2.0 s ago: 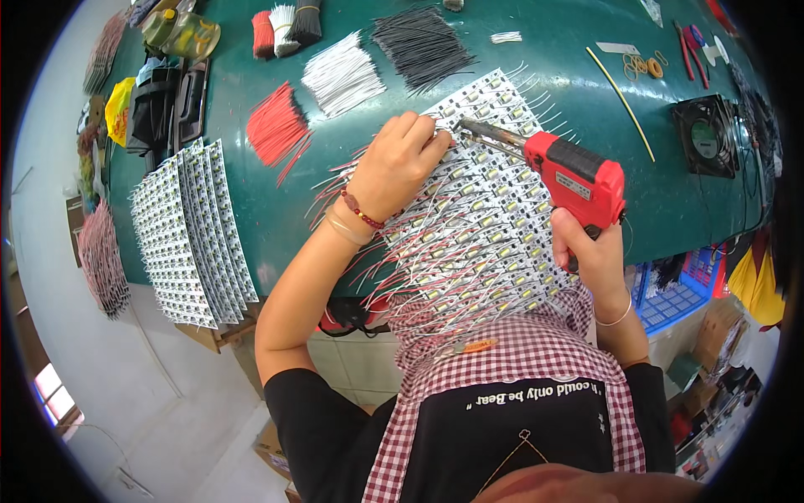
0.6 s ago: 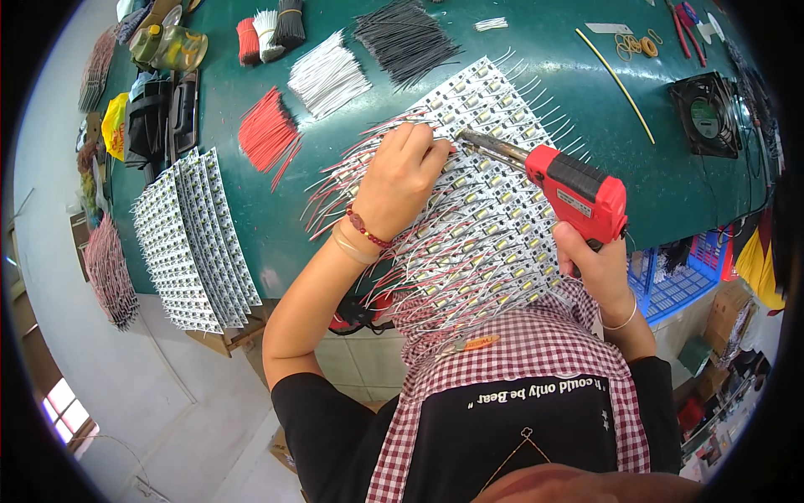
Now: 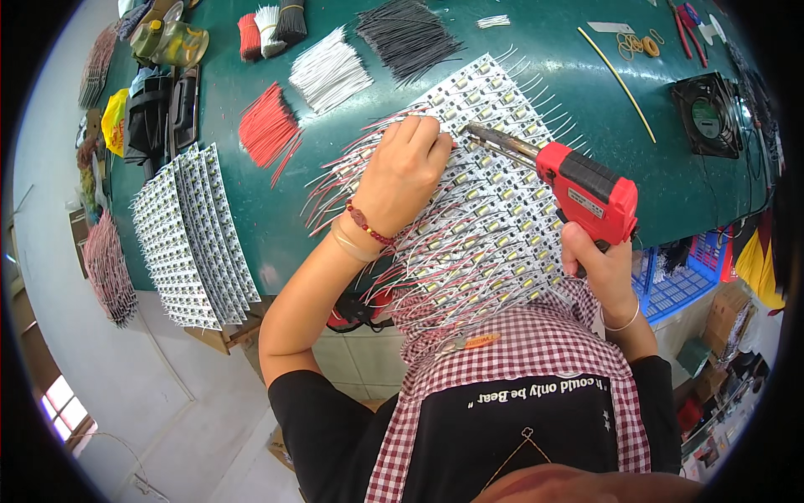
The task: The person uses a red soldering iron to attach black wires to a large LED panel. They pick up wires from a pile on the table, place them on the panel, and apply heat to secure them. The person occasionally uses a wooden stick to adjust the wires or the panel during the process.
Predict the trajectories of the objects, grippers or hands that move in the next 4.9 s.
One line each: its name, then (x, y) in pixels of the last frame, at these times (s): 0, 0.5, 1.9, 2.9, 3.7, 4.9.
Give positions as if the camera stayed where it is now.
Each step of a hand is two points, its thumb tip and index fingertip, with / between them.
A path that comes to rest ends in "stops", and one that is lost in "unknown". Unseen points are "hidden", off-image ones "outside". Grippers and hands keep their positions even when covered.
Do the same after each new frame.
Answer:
red soldering gun: (582, 186) (589, 206) (580, 216) (596, 235) (605, 242) (600, 260)
left hand: (438, 153)/(445, 142) (452, 176)/(457, 162) (452, 170)/(461, 159) (452, 186)/(473, 172) (456, 186)/(469, 174) (459, 198)/(481, 188)
right hand: (567, 223)/(560, 212) (565, 246)/(568, 223) (554, 256)/(561, 234) (576, 266)/(570, 246) (577, 276)/(576, 259) (571, 293)/(569, 284)

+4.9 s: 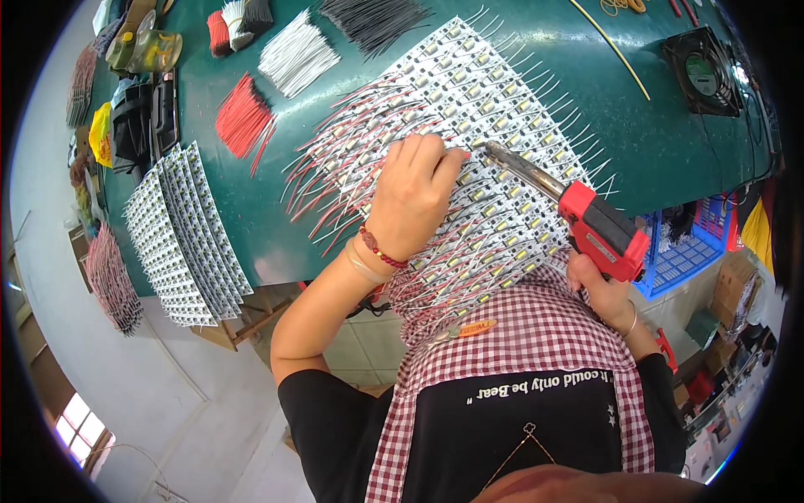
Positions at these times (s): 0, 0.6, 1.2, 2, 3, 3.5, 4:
red soldering gun: (599, 226) (603, 244) (604, 246) (608, 258) (596, 260) (606, 260) (598, 261)
left hand: (440, 169)/(462, 156) (451, 186)/(474, 171) (463, 186)/(470, 172) (458, 199)/(483, 184) (462, 196)/(488, 185) (471, 200)/(480, 183) (470, 197)/(481, 185)
right hand: (569, 264)/(567, 254) (577, 275)/(573, 243) (574, 277)/(570, 247) (581, 285)/(575, 287) (567, 290)/(565, 283) (570, 292)/(567, 286) (571, 285)/(571, 292)

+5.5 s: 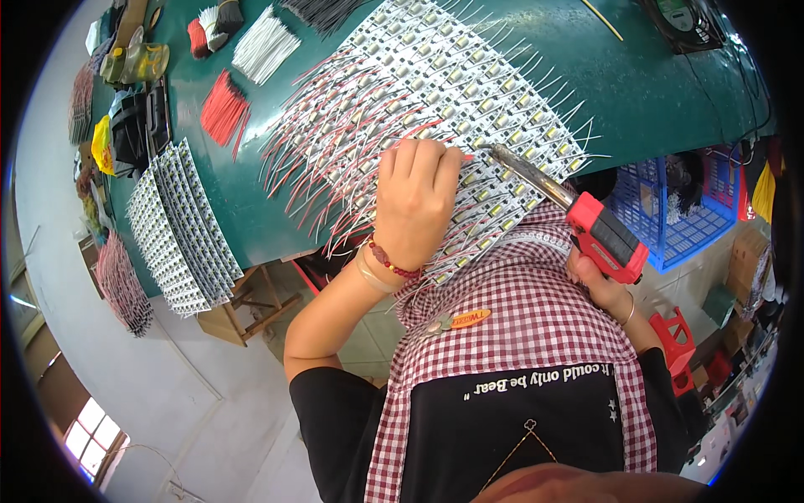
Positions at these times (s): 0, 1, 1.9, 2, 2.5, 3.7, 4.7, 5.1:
red soldering gun: (603, 234) (594, 231) (603, 237) (604, 239) (600, 248) (607, 247) (604, 257) (605, 258)
left hand: (441, 165)/(457, 154) (439, 167)/(460, 153) (449, 167)/(458, 154) (448, 167)/(457, 153) (457, 188)/(470, 169) (459, 182)/(471, 169) (459, 197)/(481, 181) (457, 196)/(480, 182)
right hand: (575, 262)/(575, 269) (562, 267)/(560, 260) (567, 269)/(563, 265) (568, 270)/(563, 265) (566, 278)/(566, 266) (569, 278)/(567, 275) (572, 285)/(573, 276) (570, 288)/(573, 280)

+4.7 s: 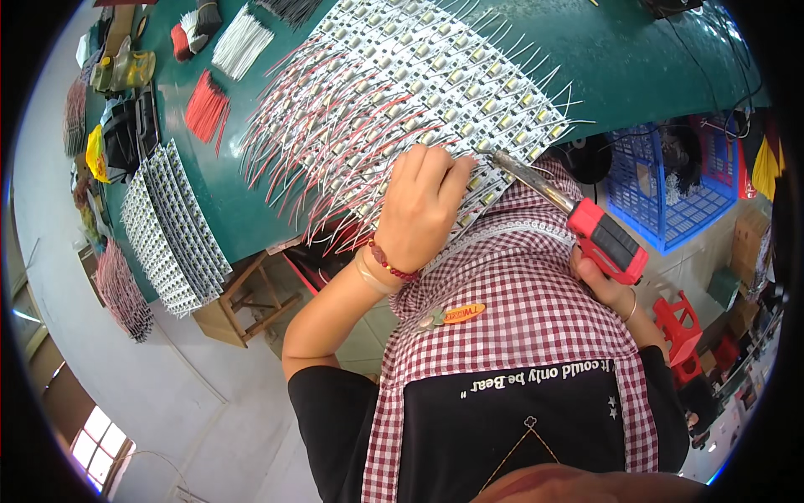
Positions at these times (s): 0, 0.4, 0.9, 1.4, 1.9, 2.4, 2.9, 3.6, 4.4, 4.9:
red soldering gun: (604, 238) (606, 239) (609, 240) (610, 247) (601, 247) (611, 246) (608, 254) (603, 255) (598, 254) (611, 248)
left hand: (449, 178)/(470, 160) (447, 177)/(469, 161) (448, 175)/(467, 160) (463, 191)/(474, 170) (456, 182)/(475, 168) (455, 182)/(462, 166) (463, 197)/(479, 180) stops
right hand: (572, 268)/(573, 258) (571, 271)/(573, 263) (574, 271)/(573, 265) (578, 276)/(580, 271) (572, 273)/(576, 266) (575, 274)/(579, 271) (577, 279)/(581, 274) (573, 279)/(578, 270) (571, 276)/(575, 265) (581, 274)/(578, 271)

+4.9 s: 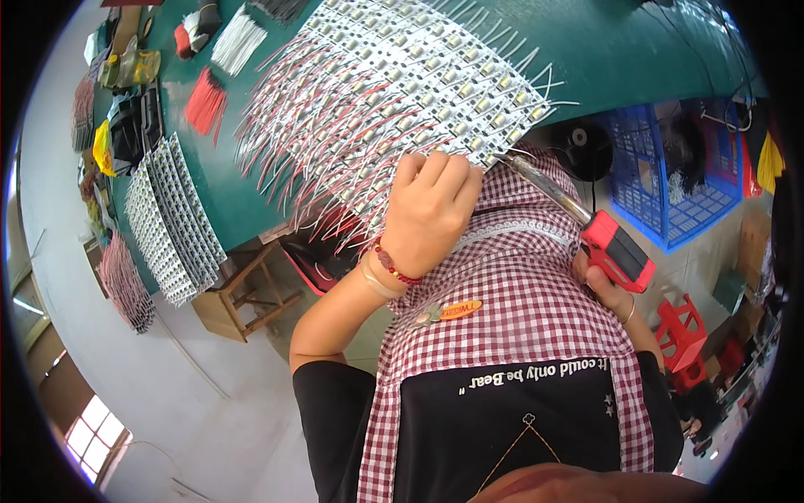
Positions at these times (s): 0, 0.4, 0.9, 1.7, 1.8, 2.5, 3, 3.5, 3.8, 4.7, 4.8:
red soldering gun: (614, 248) (652, 193) (648, 143) (641, 98) (642, 94) (560, 35) (550, 49) (556, 54) (546, 63) (556, 77) (557, 80)
left hand: (463, 186)/(478, 171) (384, 193)/(397, 174) (393, 100)/(386, 99) (220, 118)/(224, 117) (223, 118)/(225, 115) (432, 137)/(431, 124) (501, 136)/(488, 133) (512, 139)/(499, 135) (518, 141)/(511, 135) (501, 143)/(495, 136) (503, 144)/(495, 136)
right hand: (582, 274)/(580, 271) (636, 225)/(617, 188) (637, 177)/(608, 145) (636, 131)/(605, 106) (637, 126)/(607, 103) (541, 86)/(536, 58) (511, 109)/(516, 68) (525, 112)/(520, 74) (523, 118)/(522, 81) (517, 138)/(521, 123) (517, 138)/(522, 126)

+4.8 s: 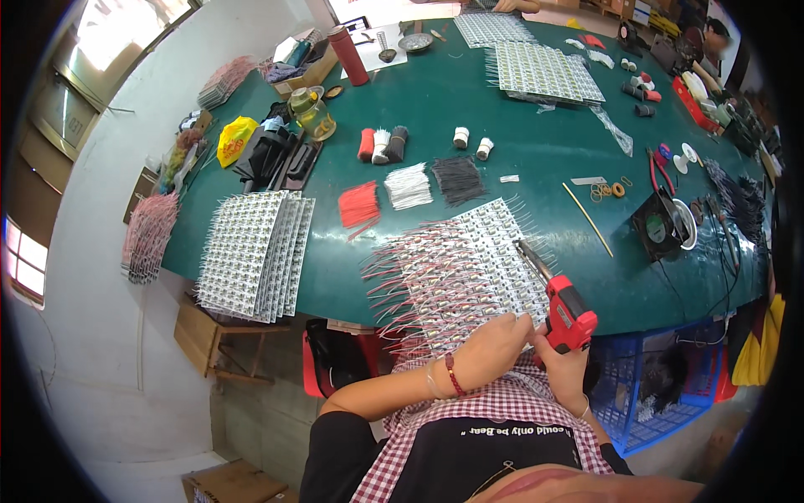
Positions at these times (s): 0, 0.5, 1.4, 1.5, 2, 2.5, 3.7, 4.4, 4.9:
red soldering gun: (568, 311) (554, 314) (593, 292) (594, 291) (629, 276) (655, 281) (667, 297) (658, 294) (655, 293)
thin wooden stick: (590, 219) (590, 219) (590, 219) (590, 219) (590, 219) (590, 219) (595, 227) (448, 172) (456, 178)
left hand: (525, 338)/(523, 333) (503, 343)/(499, 340) (361, 232)/(353, 228) (362, 228)/(353, 221) (434, 209)/(433, 203) (493, 215)/(488, 199) (580, 209)/(582, 203) (429, 163)/(442, 166) (442, 173)/(456, 177)
right hand: (535, 336)/(540, 331) (528, 344)/(531, 340) (560, 322)/(576, 298) (560, 321)/(576, 297) (609, 300)/(608, 282) (655, 296)/(635, 282) (664, 313)/(650, 295) (655, 311)/(639, 294) (651, 309)/(634, 292)

